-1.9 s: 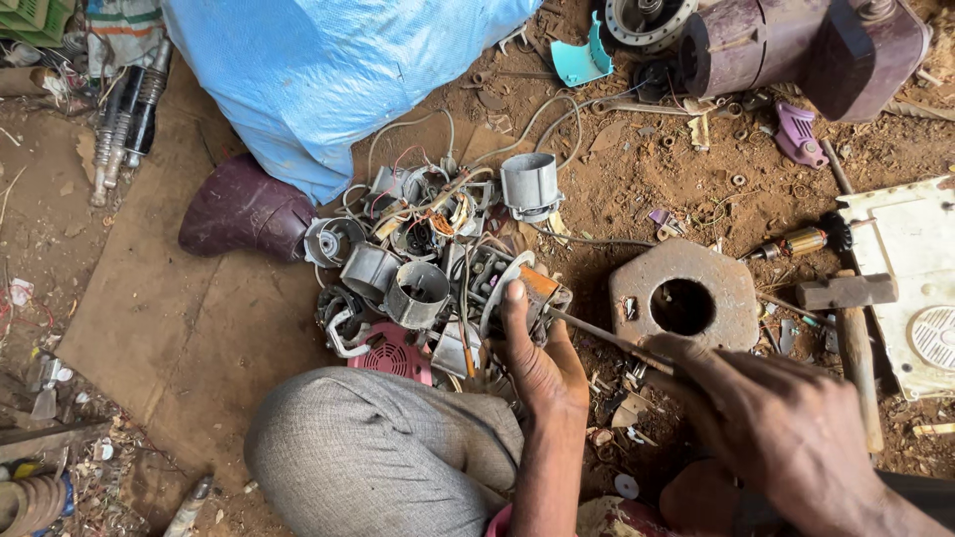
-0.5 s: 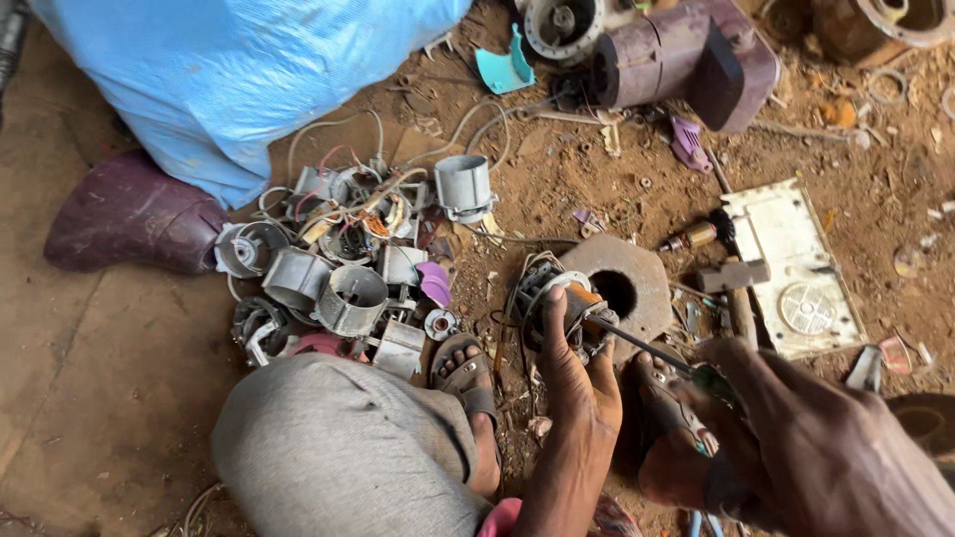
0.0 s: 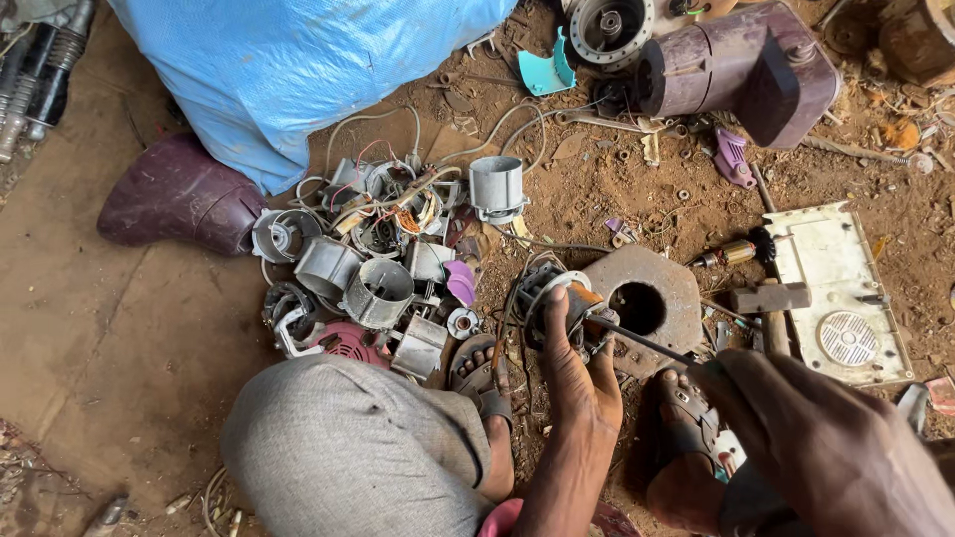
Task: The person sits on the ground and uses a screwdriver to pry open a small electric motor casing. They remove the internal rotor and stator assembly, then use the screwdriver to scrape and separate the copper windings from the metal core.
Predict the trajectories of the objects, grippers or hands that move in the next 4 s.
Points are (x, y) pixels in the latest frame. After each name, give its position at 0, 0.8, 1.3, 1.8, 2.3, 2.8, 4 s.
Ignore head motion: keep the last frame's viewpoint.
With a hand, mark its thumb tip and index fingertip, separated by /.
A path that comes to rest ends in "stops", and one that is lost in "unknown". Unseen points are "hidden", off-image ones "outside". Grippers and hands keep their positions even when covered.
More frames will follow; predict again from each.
green-handled screwdriver: (676, 357) (668, 355) (666, 350) (661, 342) (661, 340) (661, 337) (646, 339)
left hand: (553, 299)/(558, 291) (543, 299)/(545, 290) (542, 296)/(548, 289) (537, 294)/(551, 287) (535, 296)/(549, 287) (531, 296)/(548, 287) (524, 298)/(539, 290)
right hand: (717, 406)/(713, 348) (720, 409)/(720, 349) (722, 406)/(705, 355) (697, 442)/(685, 363) (706, 399)/(694, 352) (706, 388)/(693, 342) (677, 386)/(653, 340)

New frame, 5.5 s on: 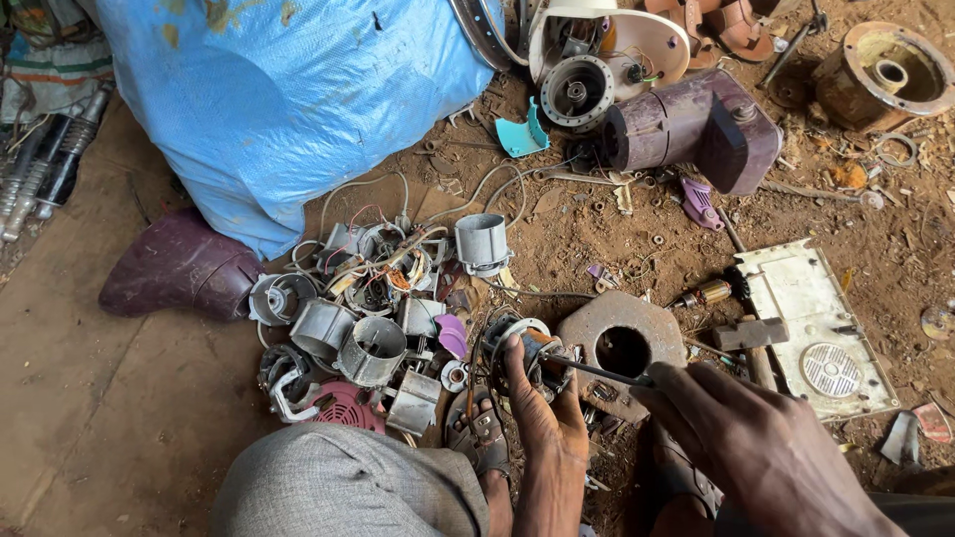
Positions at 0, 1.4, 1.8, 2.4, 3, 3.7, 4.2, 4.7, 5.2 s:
small electric motor with orange core: (525, 355) (529, 354) (531, 355) (530, 357) (532, 353) (532, 353) (534, 351) (541, 350) (564, 346)
green-handled screwdriver: (628, 382) (617, 382) (621, 385) (627, 388) (625, 384) (630, 386) (632, 385) (638, 398) (642, 346)
left hand: (507, 348)/(523, 339) (511, 350)/(524, 345) (511, 350)/(523, 343) (511, 350)/(524, 341) (512, 347)/(526, 340) (511, 346)/(528, 338) (515, 342)/(526, 334) (531, 342)/(528, 333) (565, 348)/(563, 335)
right hand: (669, 428)/(635, 382) (665, 441)/(639, 384) (661, 442)/(629, 396) (671, 430)/(651, 377) (674, 435)/(647, 385) (666, 431)/(648, 380) (701, 432)/(673, 377) (662, 425)/(656, 402) (608, 372)/(610, 380)

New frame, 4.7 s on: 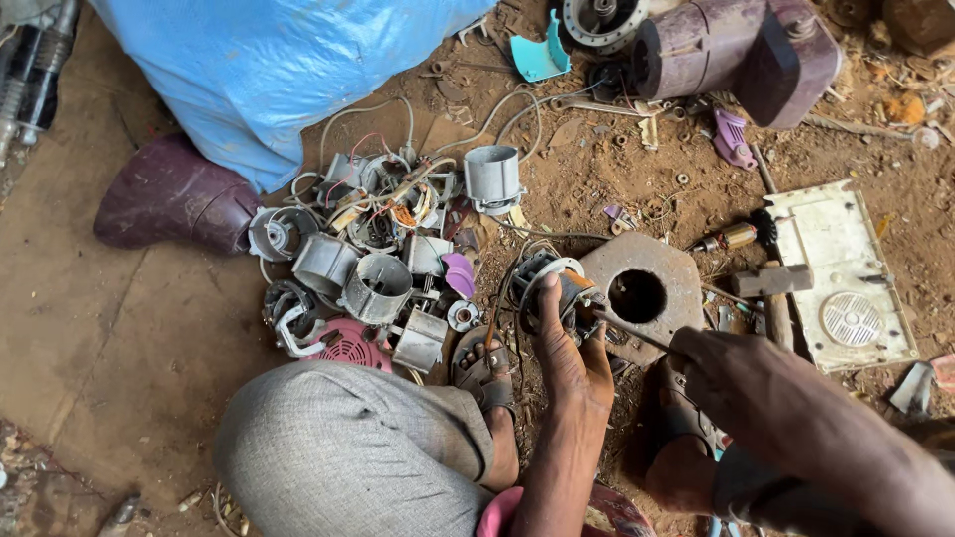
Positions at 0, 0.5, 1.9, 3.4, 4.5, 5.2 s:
small electric motor with orange core: (558, 294) (583, 290) (582, 289) (524, 297) (516, 292) (537, 286)
green-handled screwdriver: (661, 346) (670, 291) (659, 303) (621, 354) (610, 335) (633, 336)
left hand: (548, 286)/(545, 276) (585, 292)/(583, 279) (581, 289)/(573, 281) (488, 293)/(539, 263) (505, 291)/(518, 262) unknown
right hand: (686, 374)/(680, 351) (631, 318)/(632, 327) (621, 332)/(635, 334) (705, 442)/(658, 373) (680, 403)/(633, 335) (634, 371)/(632, 369)

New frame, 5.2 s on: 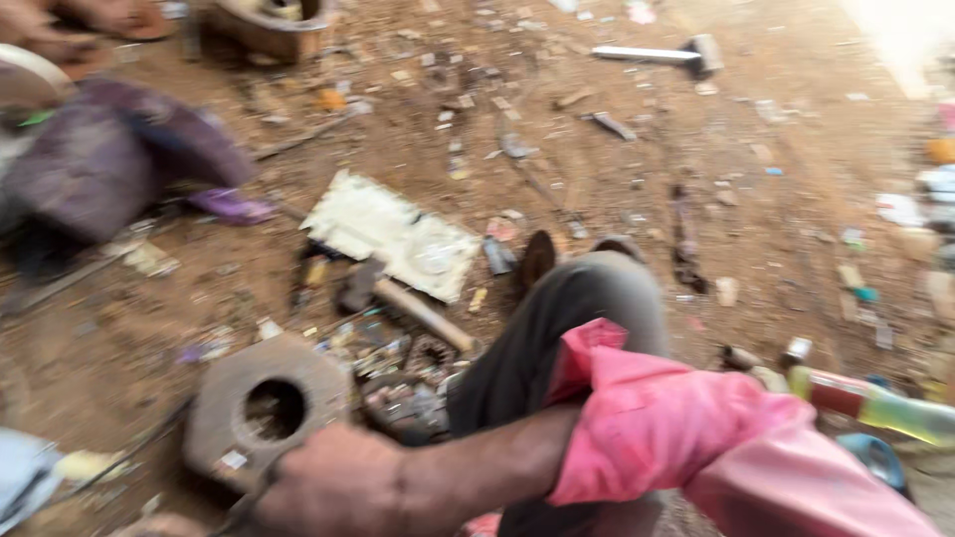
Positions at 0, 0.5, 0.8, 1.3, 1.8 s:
small electric motor with orange core: outside outside (140, 536) outside outside
green-handled screwdriver: (271, 494) (282, 480) (289, 472) (259, 516) (266, 507)
right hand: (304, 515)/(307, 510) (269, 509)/(259, 498) (356, 488)/(330, 472) (318, 503)/(260, 484) (326, 509)/(286, 470)

